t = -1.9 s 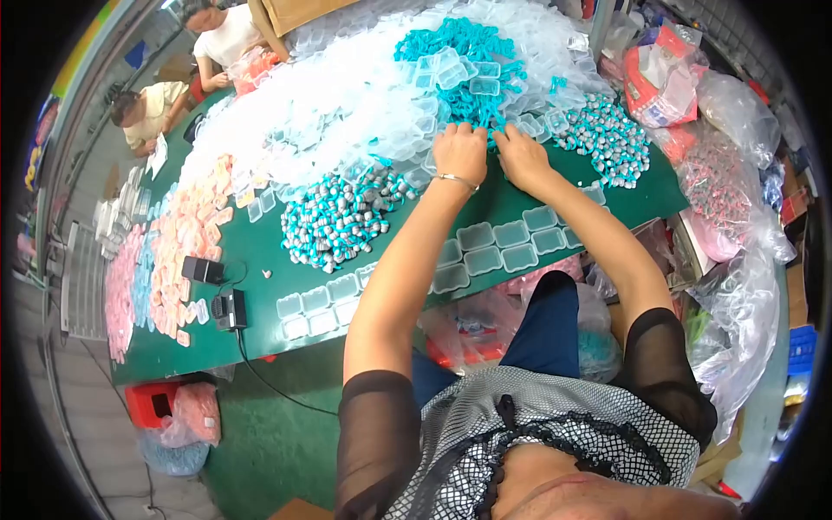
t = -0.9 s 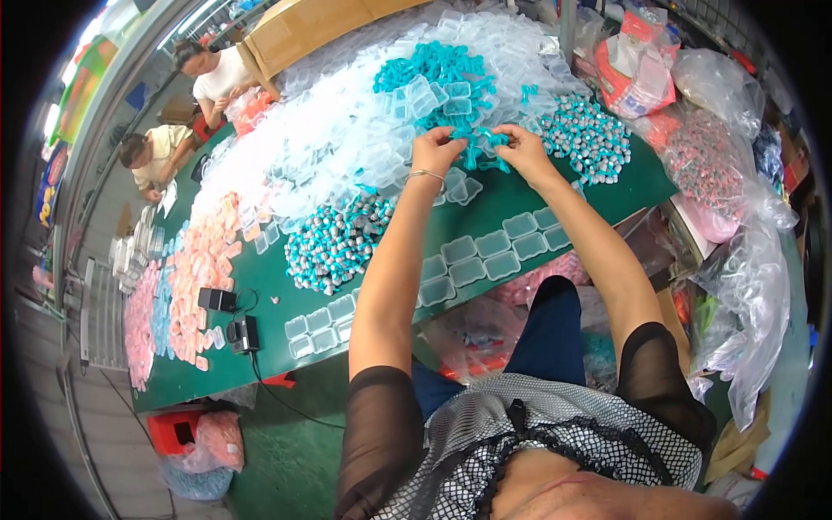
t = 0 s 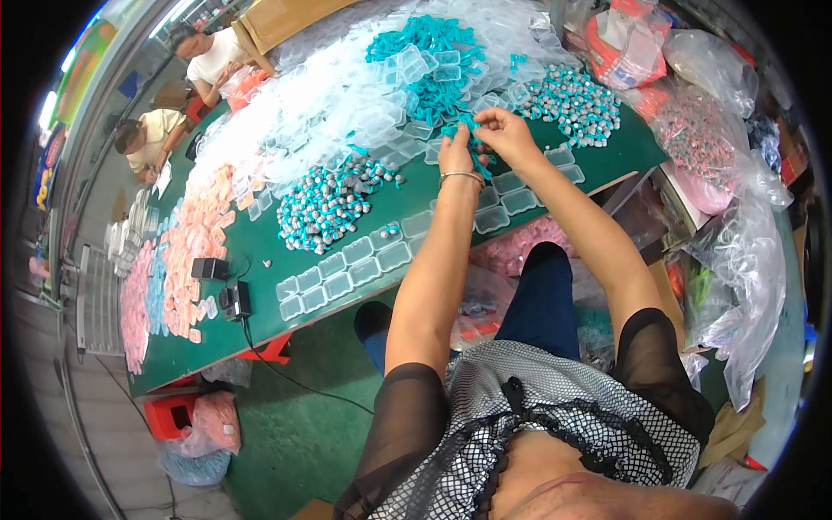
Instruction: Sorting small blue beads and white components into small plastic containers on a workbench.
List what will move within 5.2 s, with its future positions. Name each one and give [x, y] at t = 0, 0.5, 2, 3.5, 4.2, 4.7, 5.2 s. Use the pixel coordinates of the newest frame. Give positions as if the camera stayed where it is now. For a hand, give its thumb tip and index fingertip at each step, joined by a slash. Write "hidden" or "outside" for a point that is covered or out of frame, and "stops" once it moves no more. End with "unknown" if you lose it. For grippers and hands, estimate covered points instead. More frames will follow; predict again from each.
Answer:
bunch of teal cords: [473, 140] [475, 146] [491, 169] [459, 192] [421, 201] [427, 210] [398, 219]
left hand: [459, 122]/[461, 127] [466, 123]/[467, 128] [490, 137]/[500, 143] [453, 152]/[475, 153] [408, 156]/[421, 151] [408, 168]/[429, 161] [368, 184]/[387, 174]
right hand: [472, 129]/[472, 120] [571, 165]/[565, 153] [556, 190]/[549, 179] [520, 193]/[517, 187] [506, 209]/[501, 203] [466, 208]/[460, 192] [467, 214]/[464, 208]

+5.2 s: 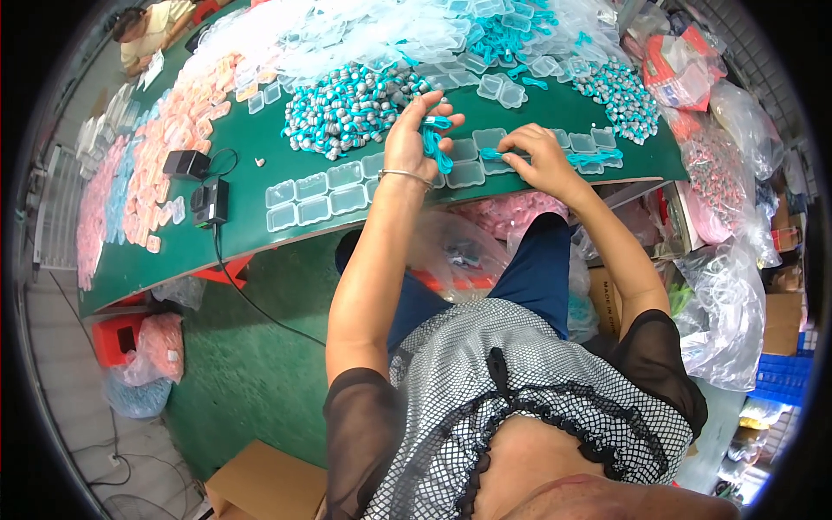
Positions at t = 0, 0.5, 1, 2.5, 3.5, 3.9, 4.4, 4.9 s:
bunch of teal cords: [435, 143] [442, 148] [402, 150] [366, 162] hidden hidden hidden hidden
small bunch of teal cords: hidden hidden hidden hidden hidden hidden [486, 47] [440, 87]
left hand: [414, 97]/[436, 94] [426, 101]/[450, 102] [375, 101]/[400, 101] [344, 130]/[351, 119] [332, 143]/[337, 135] [377, 123]/[379, 114] [407, 149]/[411, 142] [431, 103]/[422, 96]
right hand: [506, 160]/[504, 154] [495, 144]/[491, 130] [477, 165]/[473, 152] [433, 173]/[428, 164] [395, 179]/[390, 172] [453, 89]/[449, 78] [489, 52]/[486, 41] [454, 92]/[445, 84]

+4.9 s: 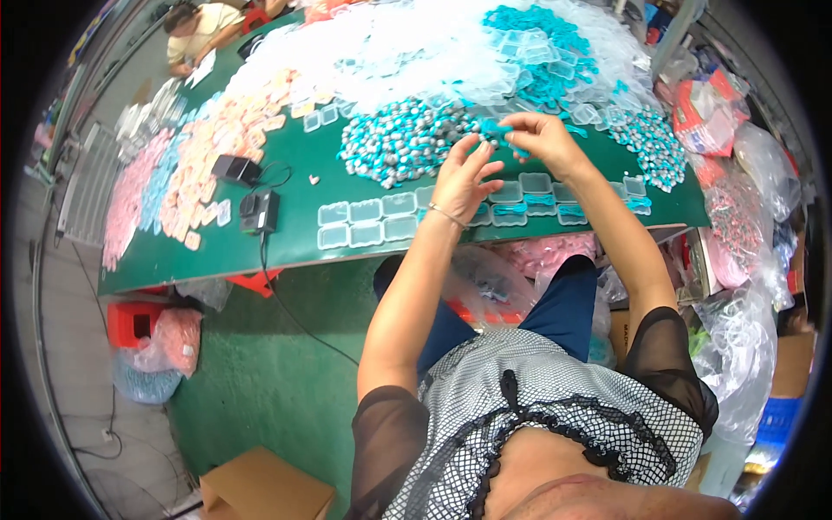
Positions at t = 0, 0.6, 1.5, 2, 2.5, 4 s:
small bunch of teal cords: [495, 131] [419, 204] [379, 224] [397, 223] stops
left hand: [487, 146]/[475, 136] [359, 206]/[350, 193] [361, 230]/[361, 226] [355, 233]/[355, 219] [334, 252]/[322, 217] [330, 175]/[325, 164]
right hand: [507, 136]/[498, 127] [427, 200]/[423, 192] [401, 227]/[400, 225] [575, 127]/[566, 114] [486, 146]/[482, 131] [623, 158]/[622, 154]

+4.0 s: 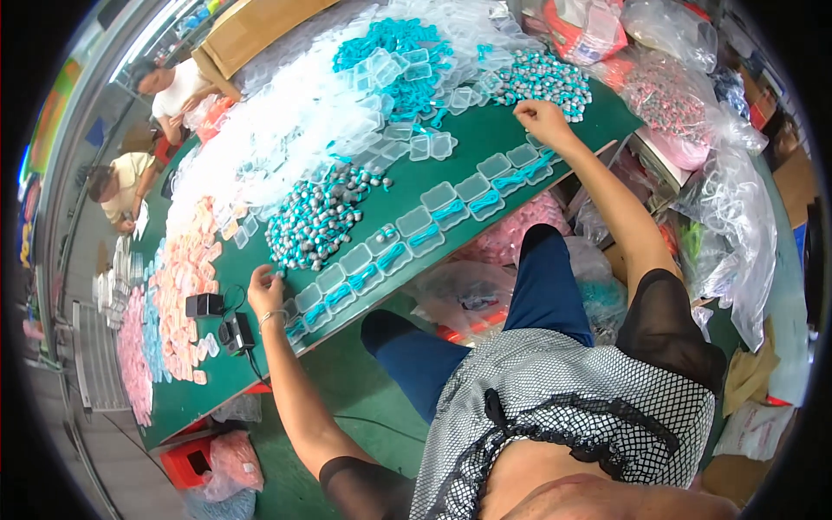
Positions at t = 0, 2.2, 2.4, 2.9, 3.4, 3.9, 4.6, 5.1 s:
teal and grey earplug: [523, 114] [612, 174] [612, 177] [578, 184] [575, 185] [553, 149] stops
teal and grey earplug: [277, 273] hidden hidden hidden [556, 185] [534, 155] [541, 156] [546, 157]
left hand: [277, 275]/[269, 267] [594, 184]/[590, 179] [594, 182]/[590, 177] [575, 187]/[569, 180] [553, 191]/[551, 182] [538, 156]/[537, 150] [536, 162]/[535, 161] [539, 157]/[534, 151]
right hand: [517, 115]/[514, 112] [601, 175]/[613, 170] [599, 177]/[613, 175] [575, 185]/[578, 177] [574, 192]/[572, 185] [557, 158]/[557, 150] [557, 158]/[557, 153] [551, 132]/[546, 125]

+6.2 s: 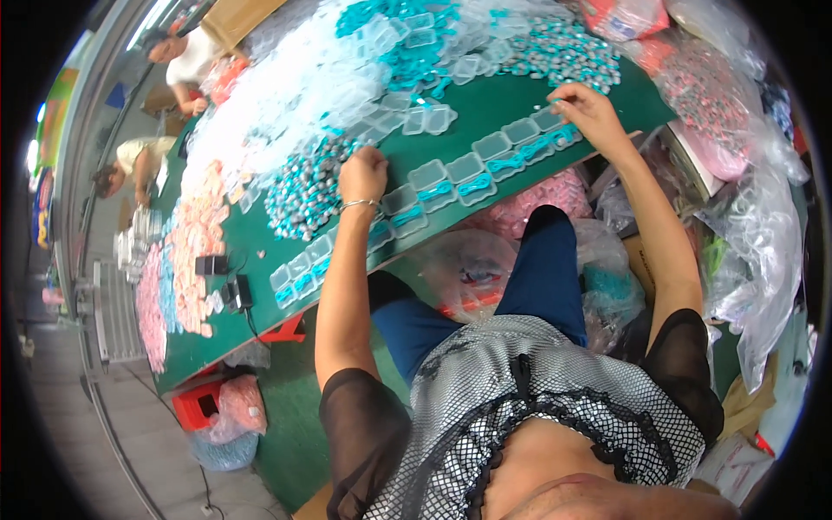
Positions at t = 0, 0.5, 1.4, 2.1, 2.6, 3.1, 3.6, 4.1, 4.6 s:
teal and grey earplug: [553, 103] [552, 135] [535, 144] hidden hidden hidden hidden hidden hidden
teal and grey earplug: hidden hidden hidden hidden [564, 88] [549, 97] [509, 165] [504, 165] hidden
teal and grey earplug: hidden hidden hidden hidden hidden [380, 152] [481, 168] [489, 170] hidden
left hand: [383, 162]/[378, 159] [474, 155]/[469, 147] [520, 157]/[522, 157] [430, 168]/[426, 162] [375, 156]/[364, 155] [379, 155]/[378, 154] [482, 174]/[479, 164] [496, 172]/[494, 168] [480, 172]/[474, 164]
right hand: [554, 104]/[552, 99] [559, 139]/[554, 125] [545, 153]/[547, 148] [569, 103]/[566, 98] [566, 88]/[564, 81] [557, 98]/[552, 92] [520, 166]/[519, 160] [516, 170]/[516, 165] [550, 96]/[550, 89]

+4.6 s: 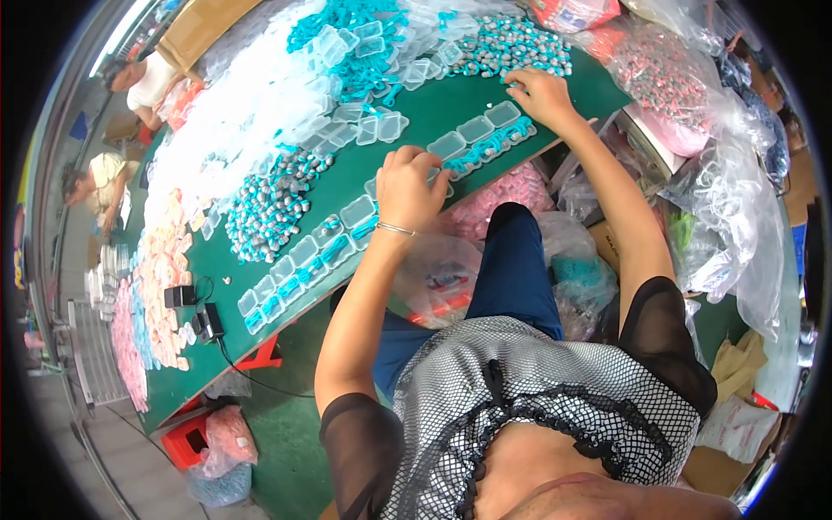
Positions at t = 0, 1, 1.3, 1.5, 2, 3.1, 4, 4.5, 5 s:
teal and grey earplug: [510, 84] [481, 126] [475, 138] [467, 153] [445, 184] hidden hidden hidden hidden
teal and grey earplug: hidden hidden hidden hidden hidden hidden [506, 89] [429, 182] [412, 194]
left hand: [444, 172]/[438, 164] [321, 170]/[321, 162] [318, 170]/[319, 162] [326, 174]/[324, 167] [431, 197]/[428, 187] [380, 205]/[375, 203] [340, 152]/[332, 156] [386, 201]/[383, 200] [404, 204]/[398, 200]
right hand: [511, 91]/[511, 84] [489, 127]/[483, 118] [485, 141]/[477, 130] [476, 153]/[469, 143] [459, 188]/[455, 182] [526, 87]/[518, 79] [509, 93]/[512, 85] [439, 185]/[438, 176] [421, 196]/[422, 189]

